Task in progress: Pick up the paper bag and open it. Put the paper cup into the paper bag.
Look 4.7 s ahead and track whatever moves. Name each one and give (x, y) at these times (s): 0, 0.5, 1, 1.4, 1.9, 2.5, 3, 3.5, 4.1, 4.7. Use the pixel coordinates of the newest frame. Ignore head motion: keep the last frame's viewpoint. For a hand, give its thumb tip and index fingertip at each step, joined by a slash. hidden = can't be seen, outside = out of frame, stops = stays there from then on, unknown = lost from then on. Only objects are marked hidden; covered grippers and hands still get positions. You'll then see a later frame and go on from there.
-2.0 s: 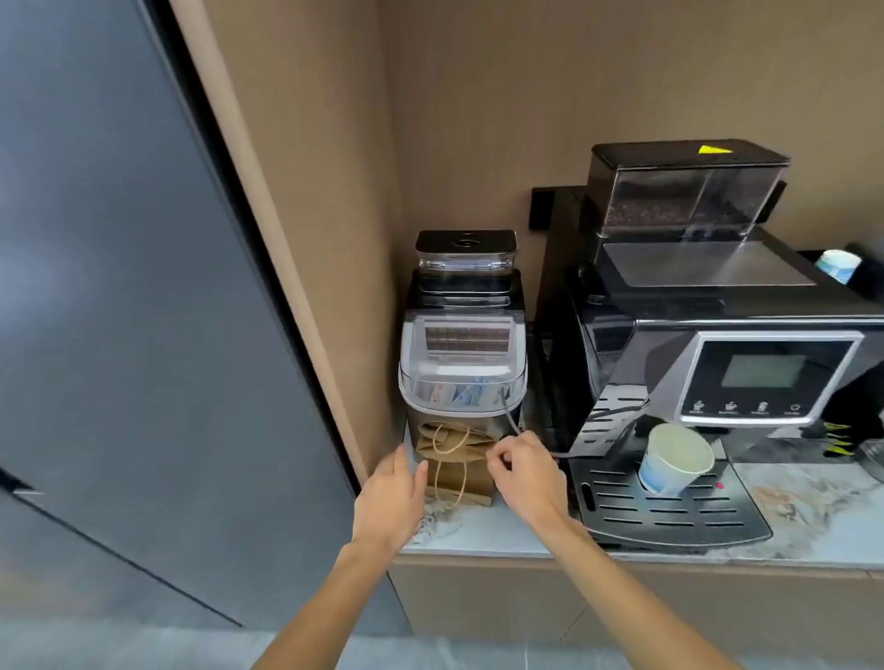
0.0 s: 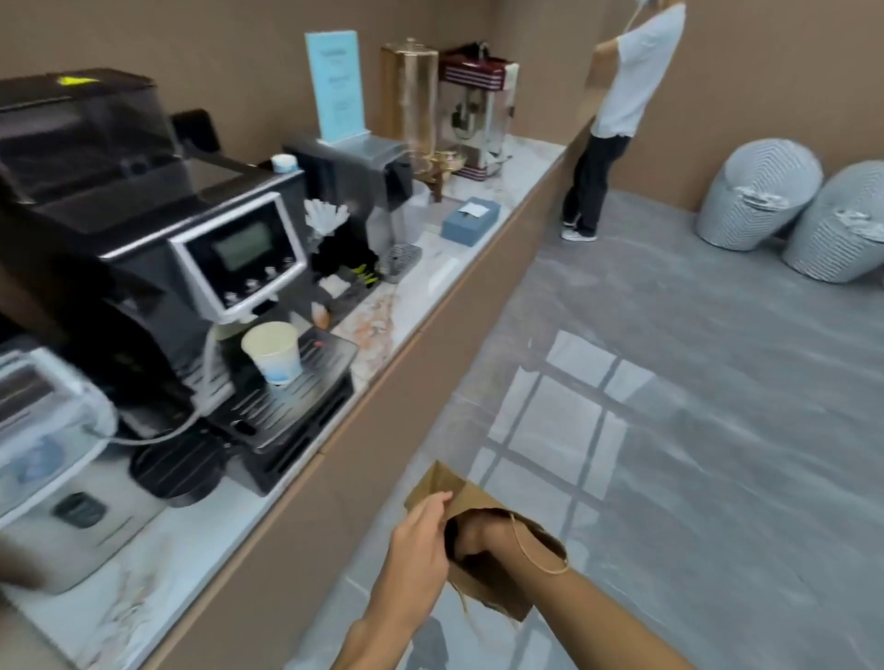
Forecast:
brown paper bag: (481, 541) (583, 480) (595, 373) (583, 319) (528, 255) (387, 253) (360, 262) (354, 251) stops
blue and white paper cup: hidden (266, 164) (266, 164) (266, 164) (266, 164) (266, 164) (266, 164) (266, 164) (209, 181) (241, 112)
left hand: (437, 519)/(457, 492) (541, 474)/(540, 450) (552, 355)/(543, 332) (550, 305)/(546, 290) (511, 249)/(498, 241) (354, 257)/(349, 249) (334, 273)/(344, 257) (355, 254)/(323, 240) stops

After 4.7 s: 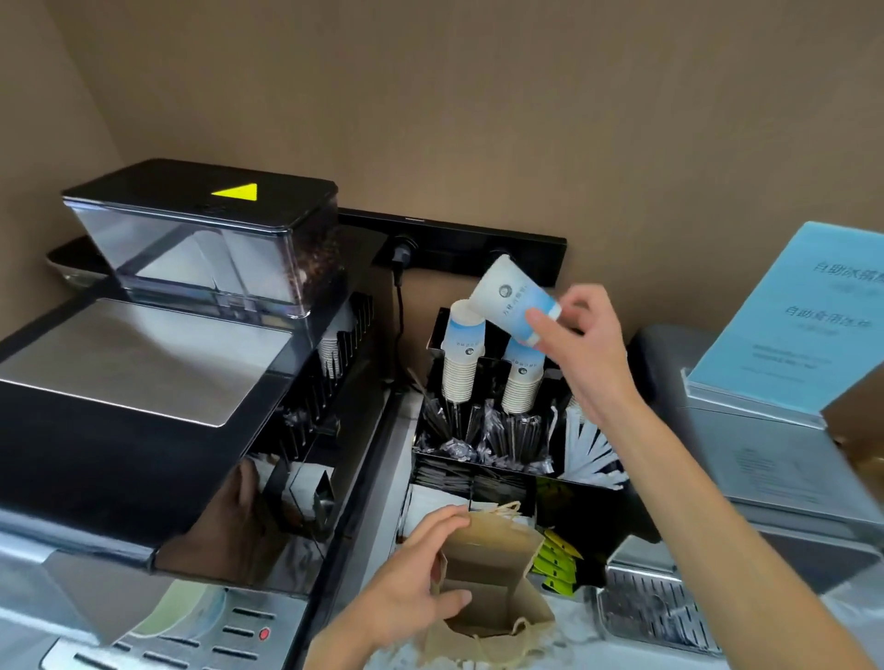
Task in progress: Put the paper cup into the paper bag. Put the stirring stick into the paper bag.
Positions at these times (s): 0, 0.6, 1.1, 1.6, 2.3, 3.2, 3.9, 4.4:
brown paper bag: (486, 590) (492, 589) (479, 617) (496, 600) (518, 604) (503, 612) (515, 599) (510, 602)
blue and white paper cup: (514, 300) (545, 414) (502, 569) (470, 588) hidden (494, 603) stops
thin black stirring stick: hidden hidden hidden hidden hidden hidden (411, 388) (453, 369)
left hand: (473, 592)/(476, 517) (475, 587)/(479, 516) (474, 588)/(477, 512) (482, 600)/(487, 517) (495, 622)/(492, 532) (490, 619)/(479, 532) (493, 626)/(486, 537) (489, 617)/(484, 531)
right hand: (530, 317)/(556, 315) (547, 453)/(572, 386) (522, 605)/(480, 514) (500, 612)/(472, 564) unknown

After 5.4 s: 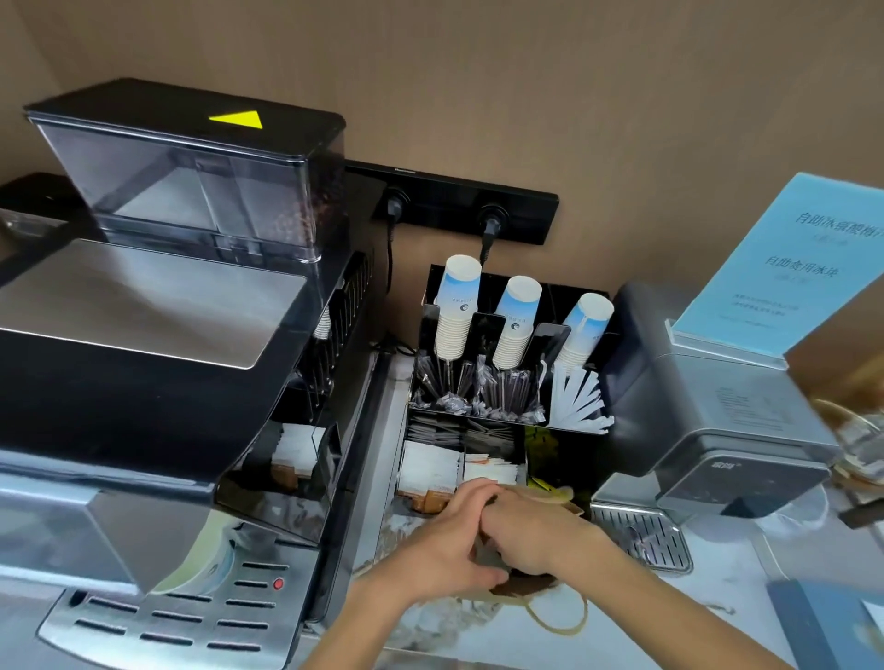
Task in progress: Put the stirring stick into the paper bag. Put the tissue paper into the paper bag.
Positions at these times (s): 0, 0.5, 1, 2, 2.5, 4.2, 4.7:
brown paper bag: (522, 560) (503, 570) (510, 585) (673, 605) (671, 601) (648, 586) (633, 601)
white tissue paper: (876, 617) (876, 617) (876, 617) outside outside hidden hidden
left hand: (509, 574)/(504, 484) (498, 579)/(505, 497) (489, 588)/(495, 495) (627, 619)/(632, 528) (625, 614)/(627, 528) (625, 626)/(599, 513) (569, 550)/(581, 499)
right hand: (503, 535)/(494, 532) (486, 562)/(477, 546) (490, 585)/(482, 571) outside outside (603, 593)/(596, 595) (768, 562)/(743, 558)

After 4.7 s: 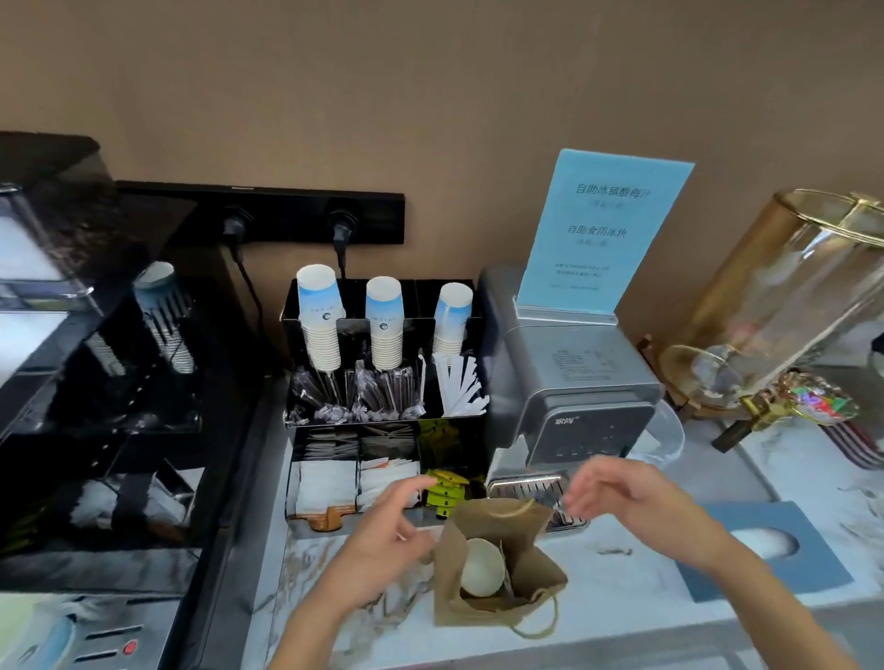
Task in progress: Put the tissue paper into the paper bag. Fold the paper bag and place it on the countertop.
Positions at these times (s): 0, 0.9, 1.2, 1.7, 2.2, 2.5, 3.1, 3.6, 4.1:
brown paper bag: (493, 566) (481, 570) (481, 586) (479, 581) (470, 586) (466, 594) (470, 591) (481, 603) (665, 643)
left hand: (435, 533)/(440, 481) (453, 593)/(473, 586) (417, 576)/(468, 552) (420, 572)/(433, 555) (438, 591)/(461, 583) (441, 576)/(452, 571) (443, 576)/(455, 577) (465, 598)/(465, 594) (626, 598)/(653, 616)
right hand: (602, 499)/(580, 501) (507, 580)/(493, 550) unknown

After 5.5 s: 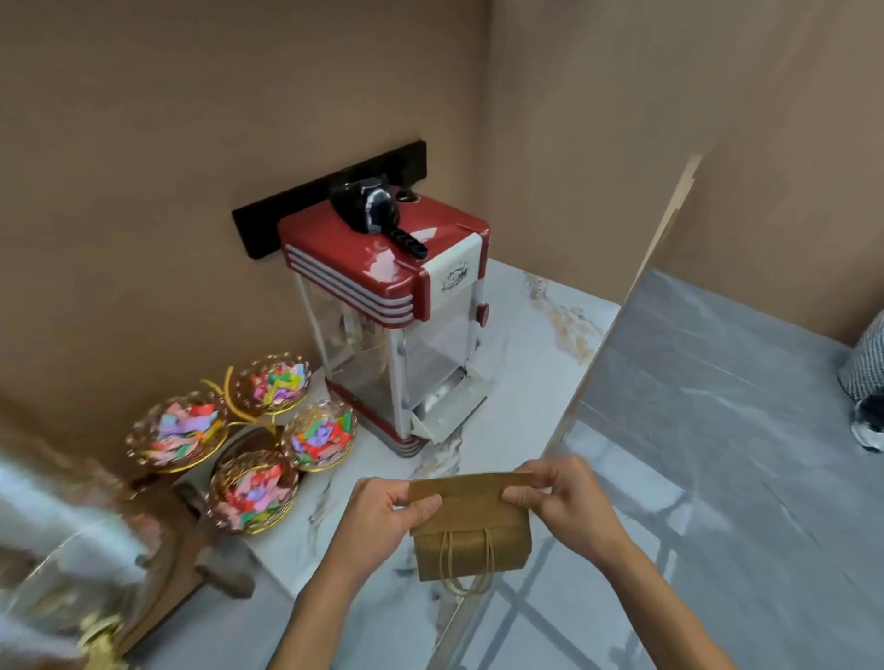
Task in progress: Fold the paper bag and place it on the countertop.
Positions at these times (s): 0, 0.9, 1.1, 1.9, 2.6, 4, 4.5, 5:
brown paper bag: (470, 525) (605, 318) (576, 296) (499, 284) (498, 290) (496, 294) (501, 287) (507, 279)
left hand: (439, 497)/(436, 523) (586, 312)/(593, 315) (561, 297)/(571, 287) (487, 286)/(492, 286) (487, 287)/(485, 277) (491, 306)/(489, 301) (486, 290)/(485, 296) (494, 273)/(492, 277)
right hand: (501, 489)/(506, 498) (610, 301)/(613, 304) (582, 284)/(588, 287) (501, 273)/(502, 275) (496, 280)/(491, 283) (501, 288)/(499, 289) (498, 274)/(501, 278) (499, 262)/(494, 271)

